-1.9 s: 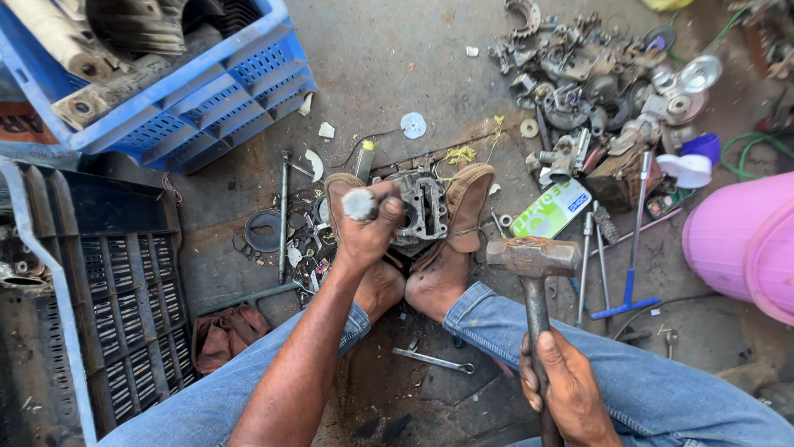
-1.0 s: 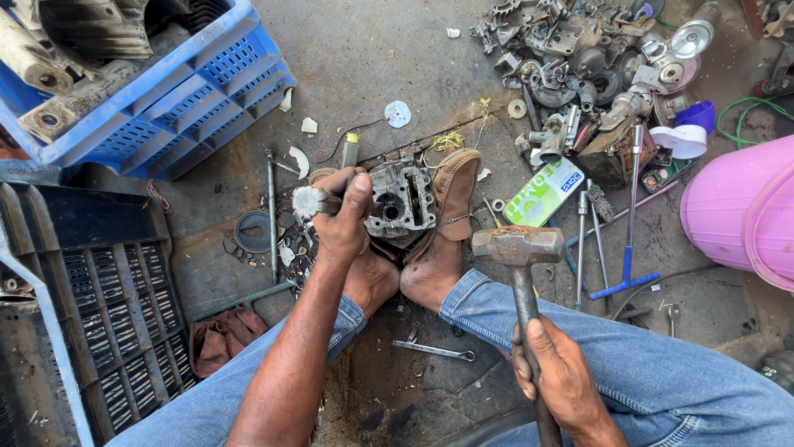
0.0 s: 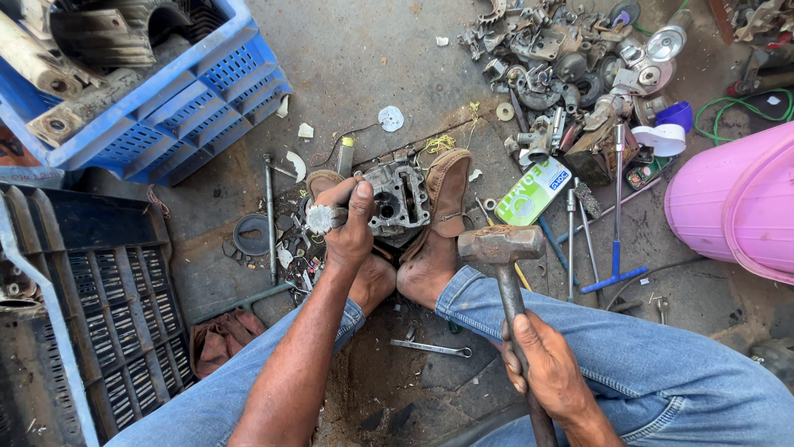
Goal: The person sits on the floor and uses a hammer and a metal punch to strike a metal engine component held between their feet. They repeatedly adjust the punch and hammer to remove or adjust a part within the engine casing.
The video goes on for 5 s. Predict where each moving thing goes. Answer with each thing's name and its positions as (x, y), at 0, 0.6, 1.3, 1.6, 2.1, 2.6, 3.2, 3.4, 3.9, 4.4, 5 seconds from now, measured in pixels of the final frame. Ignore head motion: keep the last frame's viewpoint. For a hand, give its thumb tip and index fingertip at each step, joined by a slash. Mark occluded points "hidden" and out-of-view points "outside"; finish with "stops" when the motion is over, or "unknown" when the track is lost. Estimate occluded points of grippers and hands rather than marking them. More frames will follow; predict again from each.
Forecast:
short sledge hammer: (505, 268) (500, 273) (471, 232) (461, 218) (569, 279) (527, 291) (520, 305) (524, 306) (520, 306) (504, 317) (509, 321)
metal punch: (330, 217) (364, 219) (388, 213) (385, 210) (323, 163) (340, 169) (330, 191) (333, 197) (347, 204) (376, 182) (423, 198)
left hand: (364, 184)/(369, 207) (401, 194)/(382, 211) (416, 204)/(408, 198) (413, 213)/(405, 189) (358, 152)/(347, 178) (371, 162)/(357, 183) (370, 188)/(359, 205) (376, 193)/(357, 211) (388, 202)/(367, 218) (405, 199)/(386, 203) (435, 215)/(424, 202)
right hand: (522, 316)/(502, 340) (518, 342)/(512, 352) (591, 361)/(589, 358) (522, 305)/(538, 295) (575, 363)/(546, 345) (535, 362)/(520, 353) (529, 374)/(511, 366) (530, 372)/(512, 367) (526, 369)/(511, 370) (513, 387)/(503, 382) (523, 393)/(505, 383)

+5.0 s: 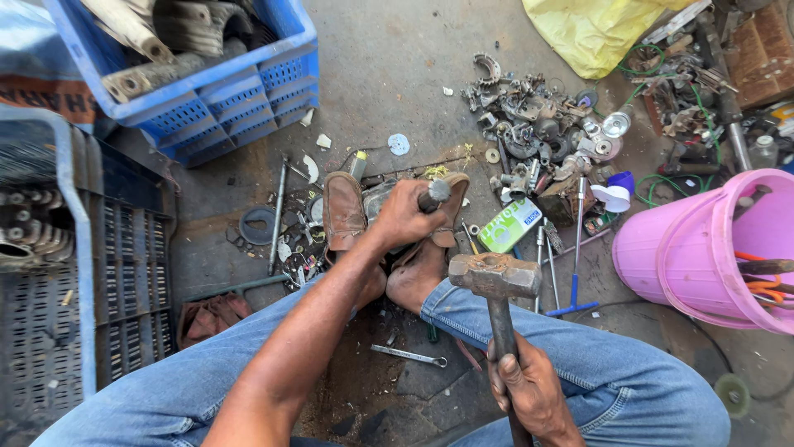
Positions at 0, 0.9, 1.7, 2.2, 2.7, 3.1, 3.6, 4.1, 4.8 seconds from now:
short sledge hammer: (498, 300) (513, 305) (510, 305) (502, 309) (506, 307) (503, 307) (507, 308) (498, 309) (488, 318)
metal punch: (433, 196) (409, 250) (366, 234) (377, 235) (365, 284) (362, 276) (356, 254) (363, 252) (377, 257)
left hand: (442, 211)/(433, 200) (434, 247)/(410, 245) (405, 227)/(383, 235) (419, 232)/(393, 235) (388, 287)/(380, 268) (387, 273)/(374, 259) (387, 258)/(375, 248) (398, 254)/(383, 247) (404, 258)/(393, 246)
right hand: (508, 356)/(488, 359) (525, 361)/(500, 367) (522, 361)/(497, 366) (516, 370)/(497, 374) (520, 369)/(500, 372) (518, 367)/(499, 372) (522, 367)/(499, 370) (510, 367)/(496, 377) (498, 369)/(491, 361)

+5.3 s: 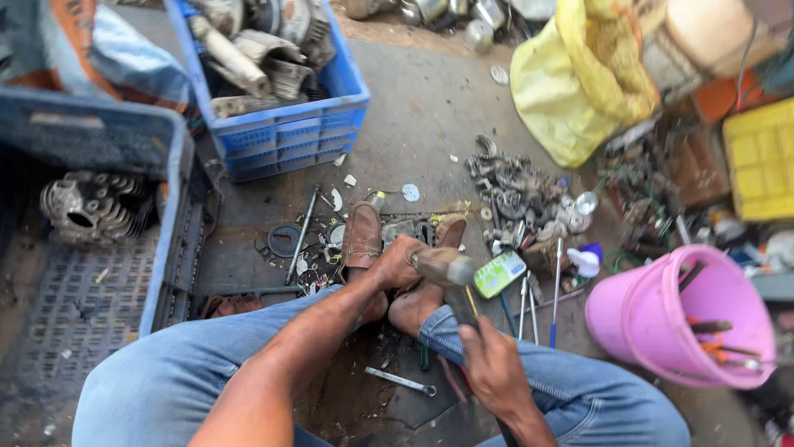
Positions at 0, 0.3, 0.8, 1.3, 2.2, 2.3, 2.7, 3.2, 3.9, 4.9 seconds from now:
short sledge hammer: (454, 292) (492, 293) (545, 294) (552, 316) (529, 316) (517, 299) (709, 311) (597, 230) (561, 291) (537, 323)
metal punch: (416, 258) (437, 250) (423, 220) (411, 216) (412, 227) (416, 231) (425, 221) (414, 217) (397, 203) (399, 220)
left hand: (433, 269)/(428, 261) (442, 256)/(434, 253) (441, 234)/(438, 230) (423, 232)/(422, 229) (433, 233)/(427, 231) (432, 236)/(433, 225) (426, 234)/(438, 204) (429, 222)/(430, 204) (420, 215)/(421, 207) (409, 242)/(414, 233)
right hand: (468, 328)/(470, 335) (536, 329)/(535, 322) (561, 352)/(539, 349) (555, 364)/(525, 364) (534, 357)/(508, 363) (525, 342)/(505, 349) (529, 284)/(520, 284) (567, 315)/(553, 309) (540, 328)/(513, 325) (530, 348)/(512, 354)

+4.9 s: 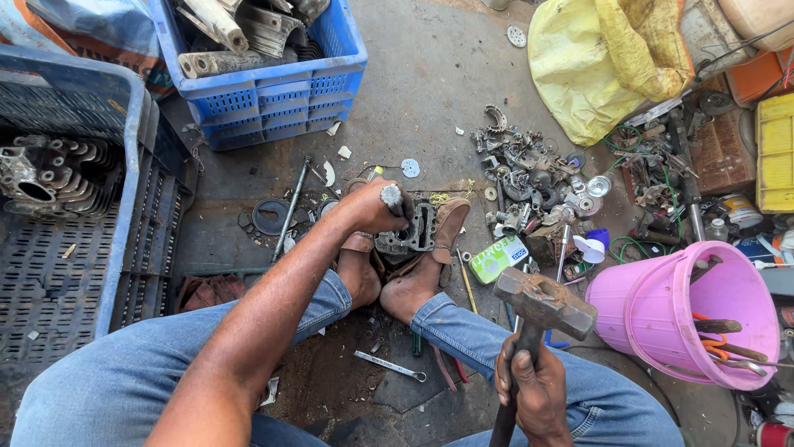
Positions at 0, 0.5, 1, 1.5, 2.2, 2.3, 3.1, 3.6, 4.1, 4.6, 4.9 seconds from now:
short sledge hammer: (535, 325) (530, 329) (530, 328) (555, 317) (713, 326) (708, 330) (569, 255) (534, 273) (530, 275) stops
metal punch: (393, 201) (400, 205) (417, 183) (465, 203) (457, 202) (457, 202) (418, 189) (428, 203) (423, 205) (417, 199) (419, 200)
left hand: (403, 226)/(409, 217) (402, 225)/(408, 220) (412, 209)/(409, 179) (438, 216)/(449, 198) (437, 220)/(454, 200) (435, 222)/(449, 202) (420, 216)/(416, 197) (421, 221)/(427, 209) (451, 212)/(438, 221) (446, 198)/(428, 216) (446, 198)/(428, 217)
right hand: (525, 353)/(505, 355) (521, 357)/(501, 359) (524, 358)/(502, 359) (547, 347)/(522, 346) (578, 263)/(554, 280) (461, 242)/(457, 261) (572, 288)/(545, 301) (543, 302)/(519, 316) (540, 303)/(517, 318) stops

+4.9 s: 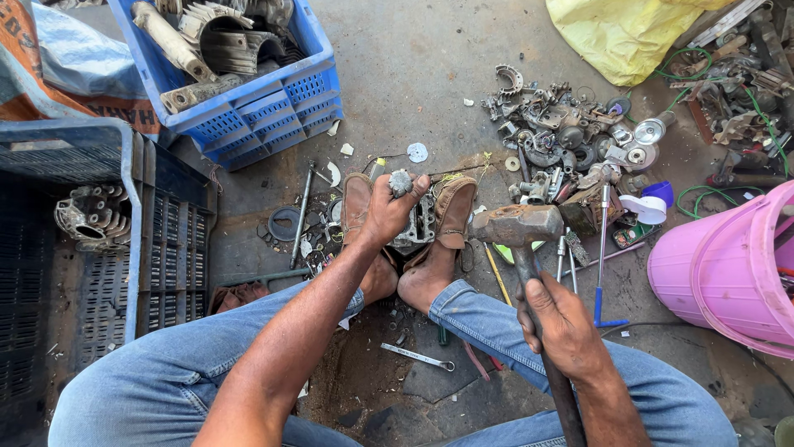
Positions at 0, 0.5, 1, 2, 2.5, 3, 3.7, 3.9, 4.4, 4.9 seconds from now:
short sledge hammer: (522, 253) (517, 255) (512, 258) (515, 262) (508, 228) (526, 236) (535, 272) (547, 298) (522, 309) (555, 308)
metal punch: (399, 186) (396, 188) (394, 187) (429, 208) (443, 208) (438, 217) (412, 198) (382, 177) (387, 198) (443, 261)
left hand: (427, 179)/(415, 203) (424, 181)/(413, 203) (422, 180)/(414, 202) (446, 202)/(440, 202) (447, 208)/(440, 204) (449, 220)/(445, 205) (431, 197)/(425, 188) (409, 180)/(399, 178) (412, 195)/(401, 208) (476, 270)/(461, 270)
right hand: (531, 282)/(516, 301) (528, 283)/(512, 304) (523, 285)/(506, 297) (516, 297)/(505, 310) (519, 271)/(506, 297) (525, 268)/(517, 287) (536, 313)/(516, 335) (555, 343)/(529, 360) (529, 348)/(505, 367) (563, 353)/(535, 365)

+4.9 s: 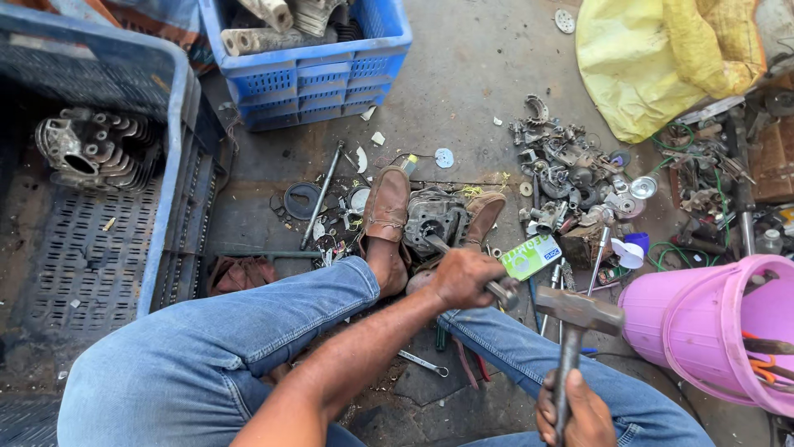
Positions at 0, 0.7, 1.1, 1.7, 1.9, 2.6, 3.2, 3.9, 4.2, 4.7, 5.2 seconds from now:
short sledge hammer: (574, 332) (578, 334) (577, 332) (743, 353) (631, 440) (669, 369) (613, 340) (668, 324) (525, 260) (485, 266) (548, 276)
metal punch: (478, 269) (480, 269) (476, 264) (467, 256) (466, 257) (472, 258) (464, 254) (460, 235) (463, 234) (450, 234) (393, 179)
left hand: (512, 285)/(495, 282) (504, 303)/(503, 282) (516, 291)/(498, 275) (503, 277)/(500, 265) (503, 276)/(496, 264) (505, 282)/(499, 267) (493, 267)/(481, 256) (473, 232)/(461, 230) (477, 245)/(471, 217) (467, 241)/(460, 221) (426, 175)/(412, 173)
right hand: (579, 374)/(546, 382) (585, 376)/(551, 386) (584, 367)/(550, 384) (666, 406)/(614, 396) (634, 422)/(602, 392) (645, 426)/(600, 400) (608, 388)/(573, 385) (605, 339)/(578, 330) (544, 306)/(556, 312) (502, 305)/(516, 307) (557, 315)/(527, 332)

